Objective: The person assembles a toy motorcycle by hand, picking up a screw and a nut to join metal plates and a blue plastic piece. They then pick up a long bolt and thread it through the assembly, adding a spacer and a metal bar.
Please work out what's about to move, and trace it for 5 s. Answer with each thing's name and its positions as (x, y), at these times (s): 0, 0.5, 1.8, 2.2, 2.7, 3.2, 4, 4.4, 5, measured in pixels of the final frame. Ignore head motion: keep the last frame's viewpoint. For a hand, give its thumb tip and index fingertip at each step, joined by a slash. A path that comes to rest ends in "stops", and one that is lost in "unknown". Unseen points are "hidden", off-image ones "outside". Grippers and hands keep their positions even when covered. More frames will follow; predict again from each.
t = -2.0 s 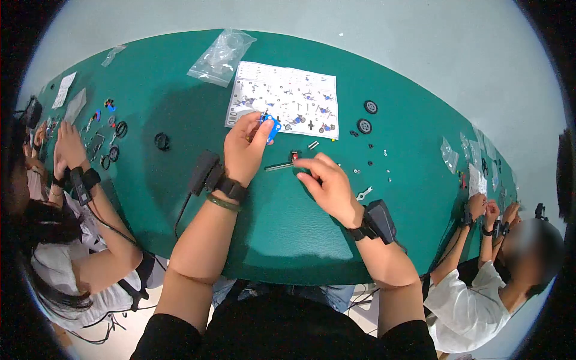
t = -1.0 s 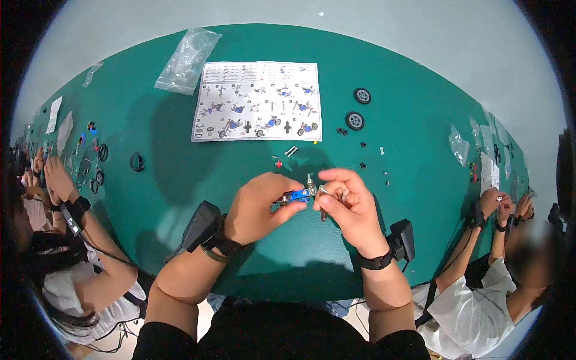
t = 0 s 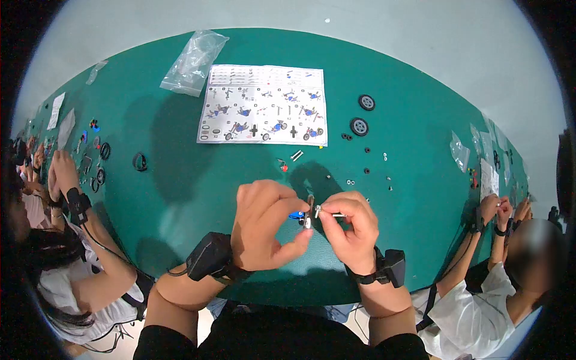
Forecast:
blue and metal toy motorcycle assembly: (301, 216) (306, 215) (297, 212) (296, 212) (300, 215) (306, 202) (299, 215) (297, 213) (308, 204)
thin metal screwdriver: (335, 215) (328, 212) (327, 200) (325, 206) (334, 209) (340, 212) (328, 213) (328, 212) (321, 218)
left hand: (302, 230)/(304, 209) (305, 213)/(307, 202) (304, 214)/(301, 207) (305, 215)/(301, 207) (303, 218)/(306, 210) (303, 224)/(311, 218) stops
right hand: (319, 215)/(327, 207) (314, 218)/(318, 208) (343, 198)/(323, 199) (335, 204)/(320, 202) (323, 209)/(328, 210) (322, 213)/(327, 208) (319, 218)/(324, 211) (319, 217)/(322, 213) (320, 221)/(330, 220)

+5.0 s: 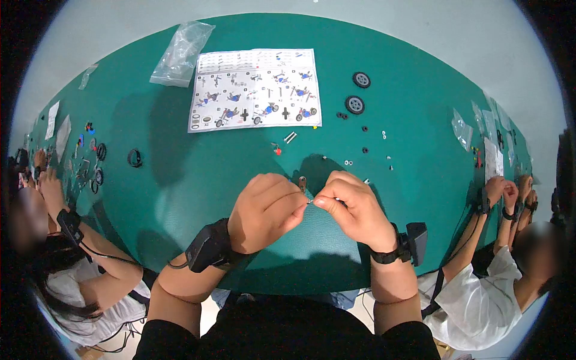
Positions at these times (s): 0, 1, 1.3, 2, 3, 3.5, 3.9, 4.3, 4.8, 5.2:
blue and metal toy motorcycle assembly: (302, 187) (287, 194) (296, 201) (285, 189) (293, 209) (301, 198) (291, 192) (290, 193) (286, 189) (283, 188)
thin metal screwdriver: (317, 201) hidden hidden (351, 171) hidden hidden hidden hidden hidden hidden
left hand: (299, 207)/(304, 202) (297, 197)/(293, 189) (297, 208)/(302, 197) (288, 184)/(296, 163) (294, 195)/(295, 184) (302, 209)/(301, 187) (301, 200)/(296, 184) (304, 198)/(299, 182) (300, 196)/(296, 182) (297, 192)/(294, 181)
right hand: (316, 204)/(326, 203) (309, 205)/(312, 195) (324, 184)/(332, 183) (331, 183)/(332, 178) (315, 196)/(315, 191) (315, 191)/(315, 184) (313, 191)/(311, 185) (313, 189)/(310, 183) stops

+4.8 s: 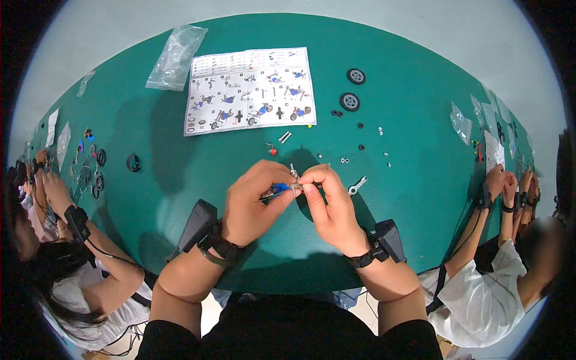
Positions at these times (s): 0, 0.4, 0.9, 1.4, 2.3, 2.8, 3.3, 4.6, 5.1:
blue and metal toy motorcycle assembly: (281, 189) (278, 188) (278, 189) (277, 189) (295, 197) (281, 198) (280, 195) stops
perforated metal bar: hidden hidden hidden hidden (299, 186) (295, 193) (296, 190) (296, 180) (304, 205)
left hand: (295, 195)/(291, 182) (292, 191)/(288, 181) (289, 193)/(285, 185) (287, 195)/(285, 186) (293, 212)/(291, 208) (295, 206)/(292, 192) (293, 201)/(292, 190) (289, 190)/(284, 183) (286, 183)/(281, 176)
right hand: (306, 187)/(303, 183) (304, 187)/(304, 181) (302, 190)/(302, 183) (302, 193)/(302, 185) (309, 200)/(310, 192) (306, 201)/(309, 192) (306, 197)/(311, 189) (307, 190)/(311, 186) (315, 179)/(321, 168)

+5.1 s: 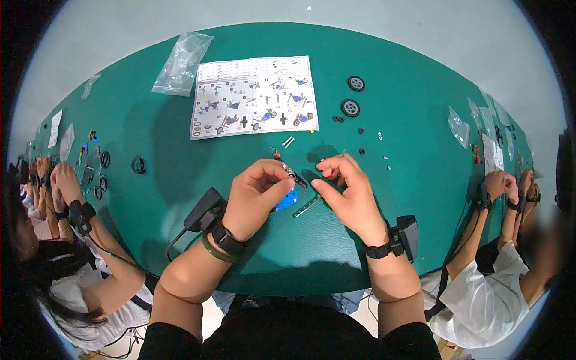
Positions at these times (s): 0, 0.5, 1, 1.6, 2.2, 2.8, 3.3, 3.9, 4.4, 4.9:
blue and metal toy motorcycle assembly: (287, 194) (281, 189) (296, 211) (295, 207) (292, 206) (293, 207) (286, 201) (286, 200) (300, 220) (298, 219)
perforated metal bar: (307, 206) (304, 201) (309, 201) (308, 195) (307, 195) (306, 196) (303, 194) (302, 192) (315, 217) (313, 215)
thin metal screwdriver: hidden hidden (332, 178) (331, 179) (331, 179) (331, 181) (370, 170) (415, 139) stops
left hand: (290, 185)/(285, 178) (282, 178)/(279, 168) (301, 199)/(303, 190) (299, 196)/(299, 189) (299, 196)/(296, 189) (298, 197)/(296, 189) (289, 189)/(289, 185) (287, 187)/(287, 184) (304, 216)/(303, 208) (305, 212)/(304, 206)
right hand: (318, 181)/(323, 170) (316, 201)/(320, 195) (312, 205)/(317, 196) (309, 193)/(312, 192) (310, 195)/(307, 187) (310, 198)/(307, 189) (357, 158)/(354, 152) (401, 139)/(397, 137) stops

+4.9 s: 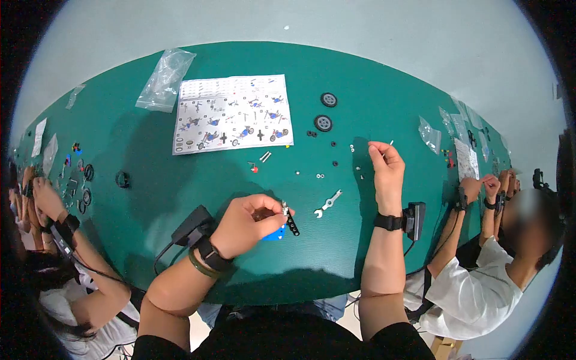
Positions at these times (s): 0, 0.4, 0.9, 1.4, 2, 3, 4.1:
blue and metal toy motorcycle assembly: (277, 228) (277, 230) (271, 221) (273, 220) (277, 214) (285, 213) (274, 209)
perforated metal bar: (292, 223) (291, 227) (290, 215) (291, 213) (284, 204) (288, 219) (287, 210)
thin metal screwdriver: (389, 147) (392, 146) (374, 151) (314, 178) (309, 178) (318, 185) (312, 179)
small silver screw: (358, 168) (358, 168) (357, 166) (293, 205) (282, 207) (287, 213) (288, 206)
left hand: (283, 221)/(283, 216) (283, 224)/(281, 218) (278, 211)/(277, 207) (278, 210)/(277, 205) (279, 210)/(277, 205) (281, 222)/(282, 215) (281, 213)/(281, 203)
right hand: (372, 147)/(370, 144) (377, 148)/(373, 147) (358, 170)/(361, 167) (295, 211)/(297, 202) (286, 209)/(289, 204) (291, 220)/(294, 210) (291, 212)/(296, 202)

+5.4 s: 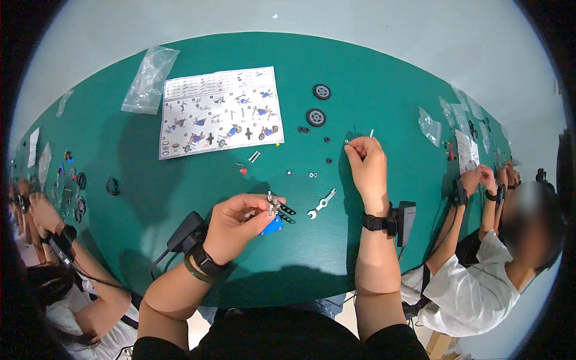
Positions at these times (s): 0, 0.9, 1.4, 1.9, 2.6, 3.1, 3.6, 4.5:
blue and metal toy motorcycle assembly: (272, 220) (278, 221) (271, 220) (267, 220) (264, 217) (260, 213) (270, 215) (254, 199)
perforated metal bar: (284, 217) (280, 220) (281, 223) (281, 224) (276, 221) (274, 215) (270, 208) (262, 205)
thin metal screwdriver: (371, 136) (305, 180) (302, 184) (302, 184) (303, 186) (300, 180) (296, 177) hidden
small silver screw: (273, 210) (278, 218) (281, 220) (282, 219) (276, 218) (274, 212) (268, 207) (252, 188)
small silver nut: (347, 146) (284, 214) (286, 217) (286, 216) (279, 216) (276, 210) (272, 207) (255, 190)
left hand: (270, 217)/(269, 210) (272, 226)/(272, 215) (275, 230)/(276, 220) (274, 228)/(278, 215) (271, 225)/(272, 212) (270, 218)/(269, 207) (269, 216)/(267, 204) (250, 196)/(248, 188)
right hand: (347, 147)/(352, 147) (288, 218)/(290, 212) (291, 222)/(291, 216) (292, 221)/(292, 216) (284, 223)/(288, 213) (280, 218)/(283, 207) (274, 214)/(276, 205) (270, 209)/(273, 207)

